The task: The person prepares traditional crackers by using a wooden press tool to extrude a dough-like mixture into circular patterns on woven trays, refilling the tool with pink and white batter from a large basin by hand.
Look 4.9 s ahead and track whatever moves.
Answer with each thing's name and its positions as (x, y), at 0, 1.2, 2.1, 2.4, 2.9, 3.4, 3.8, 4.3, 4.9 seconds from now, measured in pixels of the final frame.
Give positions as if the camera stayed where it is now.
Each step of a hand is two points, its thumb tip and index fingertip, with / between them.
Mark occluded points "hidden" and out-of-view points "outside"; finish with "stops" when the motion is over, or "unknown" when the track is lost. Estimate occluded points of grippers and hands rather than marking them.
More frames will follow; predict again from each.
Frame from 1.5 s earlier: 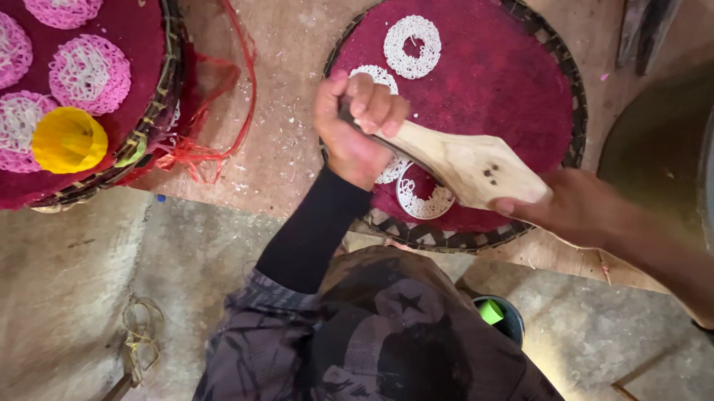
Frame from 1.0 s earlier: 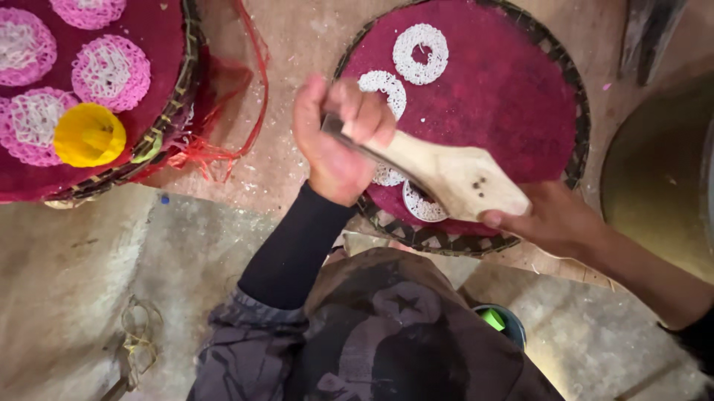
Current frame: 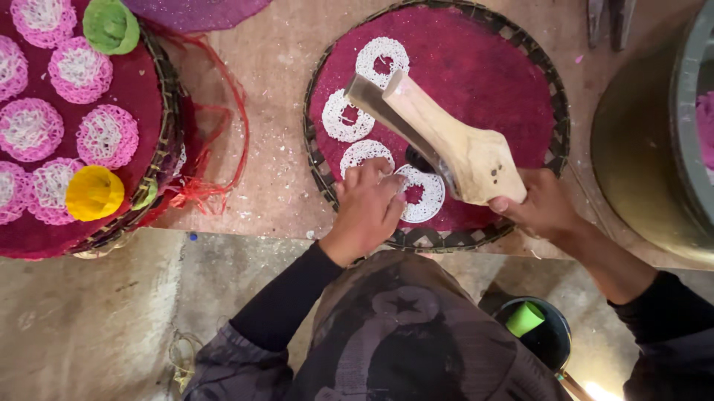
light wooden press plunger with crossbar handle: (474, 162) (291, 169) (287, 152) (350, 186) (619, 153) outside (604, 98) (452, 10) (442, 34)
press barrel with dark wooden handles: (433, 158) hidden hidden (261, 197) (474, 212) (461, 176) (469, 228) (426, 196) (427, 185)
white ring mold: (416, 194) (413, 195) (407, 123) (396, 108) stops
left hand: (399, 201)/(403, 183) (320, 178)/(297, 144) (334, 160)/(296, 129) (381, 196)/(373, 151) (442, 192)/(462, 159) (466, 215)/(471, 177) (548, 232)/(559, 158) (371, 133)/(410, 147) (382, 127)/(404, 93)
right hand: (491, 199)/(488, 188) (410, 228)/(423, 156) (390, 143)/(425, 69) (502, 109)/(483, 93) (581, 106)/(694, 3) outside (705, 88)/(701, 69) outside outside

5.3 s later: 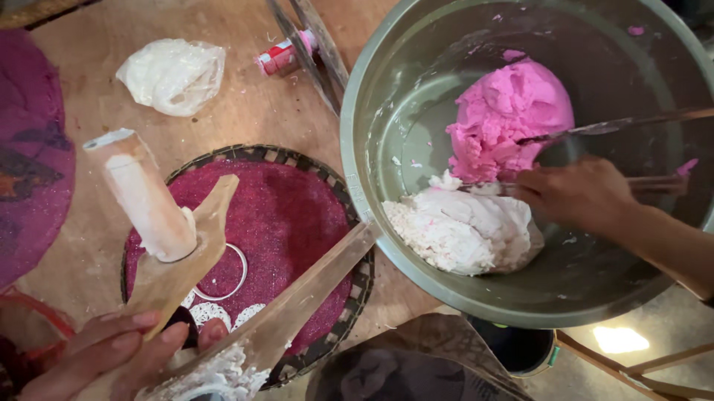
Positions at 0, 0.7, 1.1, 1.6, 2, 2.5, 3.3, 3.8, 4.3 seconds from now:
light wooden press plunger with crossbar handle: (173, 247) (150, 248) (145, 229) (46, 247) (102, 259) (67, 281) (165, 274) (253, 356) (265, 341)
press barrel with dark wooden handles: (223, 373) (228, 339) (260, 280) (170, 294) (220, 310) (168, 310) outside (43, 329) (150, 378)
wooden spatula for white dough: (580, 186) (564, 233) (412, 305) outside outside (316, 312) (528, 212) (426, 316) (426, 316)
left hand: (162, 355)/(136, 319) (229, 312)/(204, 287) (255, 258)/(224, 253) (186, 281)/(129, 267) (198, 255)/(150, 266) (119, 299)/(91, 264) (45, 295)/(22, 274) (109, 317)/(107, 302) (189, 391)/(156, 357)
right hand: (518, 197)/(523, 187) (509, 233)/(514, 210) (466, 317)/(450, 273) outside/(299, 394) (349, 351)/(308, 312) (347, 302)/(356, 281) (497, 216)/(516, 211) (251, 396)/(242, 367) (255, 396)/(268, 296)

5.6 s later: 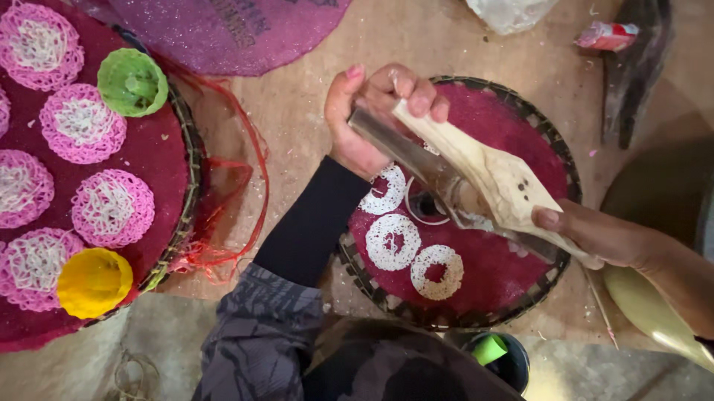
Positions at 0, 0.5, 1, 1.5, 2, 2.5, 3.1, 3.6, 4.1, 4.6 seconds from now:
light wooden press plunger with crossbar handle: (502, 187) (493, 199) (494, 185) (480, 195) (511, 146) (290, 184) (284, 199) (500, 181) (660, 188) (616, 191)
press barrel with dark wooden handles: (452, 195) (448, 207) (451, 187) (441, 203) (454, 161) (285, 232) (292, 246) (453, 201) (587, 176) (557, 178)
white ring mold: (430, 199) (430, 199) (430, 199) (430, 199) (430, 199) (439, 201) (481, 228) (416, 266) stops
round woven tray with maroon liner and white crackers: (457, 203) (457, 203) (457, 203) (457, 203) (457, 203) (457, 203) (457, 203) (457, 203) (440, 195) (442, 194)
left hand: (354, 67)/(395, 105) (348, 92)/(380, 122) (359, 74)/(371, 109) (348, 85)/(368, 113) (491, 202)/(477, 145) (347, 207)/(294, 168) (349, 231)/(304, 193) (456, 278)/(447, 256) (458, 327)/(471, 310) (454, 343)/(467, 327)
right hand: (541, 214)/(518, 222) (522, 223)/(522, 248) (518, 216)/(540, 229) (505, 219)/(530, 251) (552, 198)/(517, 205) (421, 225)/(426, 178) (466, 252)/(503, 185) (497, 282)/(481, 257) (580, 270)/(564, 231) (558, 270)/(547, 238)

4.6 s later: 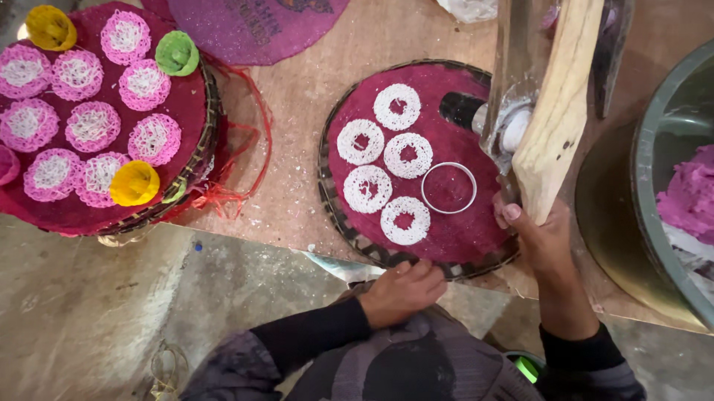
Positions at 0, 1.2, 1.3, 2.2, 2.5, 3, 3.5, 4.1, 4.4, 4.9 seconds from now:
light wooden press plunger with crossbar handle: (554, 128) (444, 177) (437, 181) (428, 192) (426, 179) (406, 194) (432, 196) (454, 166) (359, 169) (281, 182)
press barrel with dark wooden handles: (502, 123) (405, 194) (401, 204) (399, 210) (391, 193) (377, 210) (399, 208) (418, 170) (333, 195) (265, 217)
white ring mold: (448, 187) (448, 187) (448, 187) (448, 187) (448, 187) (448, 187) (448, 187) (448, 187) (448, 187) (392, 203)
round woven tray with maroon liner and white crackers: (430, 169) (394, 180) stops
left hand: (429, 296)/(441, 281) (234, 90)/(299, 88) (252, 100)/(309, 121) (300, 138)/(312, 163) (294, 130)/(307, 156) (271, 139)/(284, 165) (385, 195)/(390, 184) (385, 206)/(363, 171) (381, 183)/(372, 151) (321, 190)/(290, 163)
right hand: (507, 205)/(505, 184) (506, 224)/(497, 233) (502, 211)/(499, 235) (463, 204)/(510, 231) (456, 202)/(498, 199) (446, 214)/(487, 222) (459, 220)/(464, 219) (474, 198)/(475, 206) (467, 162)/(420, 186) (391, 230)/(399, 172)

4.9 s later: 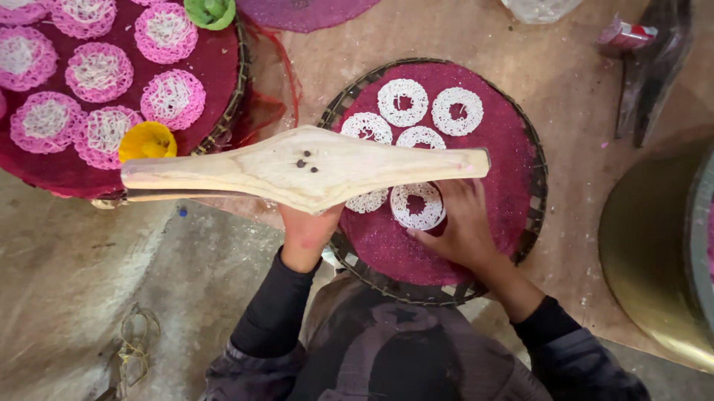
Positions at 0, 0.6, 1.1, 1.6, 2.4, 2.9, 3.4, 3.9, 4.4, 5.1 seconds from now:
light wooden press plunger with crossbar handle: (307, 167) (283, 178) (369, 236) (626, 222) outside (495, 139) (391, 120) (352, 114) (452, 114) (607, 96)
press barrel with dark wooden handles: (284, 203) (269, 220) (358, 235) (489, 258) (482, 261) (421, 257) (386, 255) (349, 245) (429, 240) (628, 224)
white ring mold: (417, 204) (378, 245) (380, 243) stops
wooden spatula for white dough: hidden hidden hidden hidden outside outside outside (712, 366) outside outside
left hand: (348, 181)/(318, 148) (333, 191)/(301, 164) (384, 234)/(380, 215) (490, 237)/(491, 209) (506, 288)/(526, 242) unknown
right hand: (411, 231)/(431, 173) (385, 277)/(386, 214) (536, 214)/(529, 180) (615, 157)/outside outside (697, 310)/outside outside (662, 303)/(656, 313) (671, 323)/(665, 333) outside

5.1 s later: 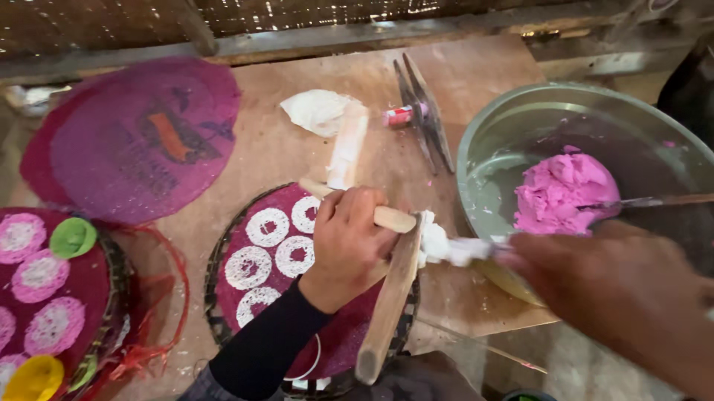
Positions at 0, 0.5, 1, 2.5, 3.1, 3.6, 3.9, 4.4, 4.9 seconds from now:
light wooden press plunger with crossbar handle: (344, 184) (263, 166) (266, 170) (240, 262) (393, 255) (376, 295) (355, 313) (407, 170) (440, 208)
press barrel with dark wooden handles: (411, 251) (326, 206) (336, 200) (113, 341) (183, 299) (303, 347) (326, 341) (377, 169) (413, 202)
round woven tray with maroon liner and white crackers: (312, 287) (312, 287) (312, 287) (312, 287) (312, 287) (312, 287) (312, 287) (312, 287) (322, 259)
wooden spatula for white dough: (535, 256) (476, 277) (434, 270) (567, 244) hidden hidden hidden hidden hidden
left hand: (399, 237)/(402, 220) (341, 196)/(300, 183) (341, 181)/(292, 177) (165, 309)/(135, 287) (226, 289)/(216, 273) (333, 357)/(313, 330) (342, 357)/(330, 331) (243, 349)/(213, 344) (233, 263)/(226, 266)
right hand: (508, 275)/(516, 254) (492, 295)/(488, 264) (450, 289)/(455, 271) (421, 224)/(424, 205) (399, 263)/(373, 262) (378, 352)/(365, 262) (374, 381)/(356, 299) (391, 229)/(388, 207) (413, 258)/(414, 236)

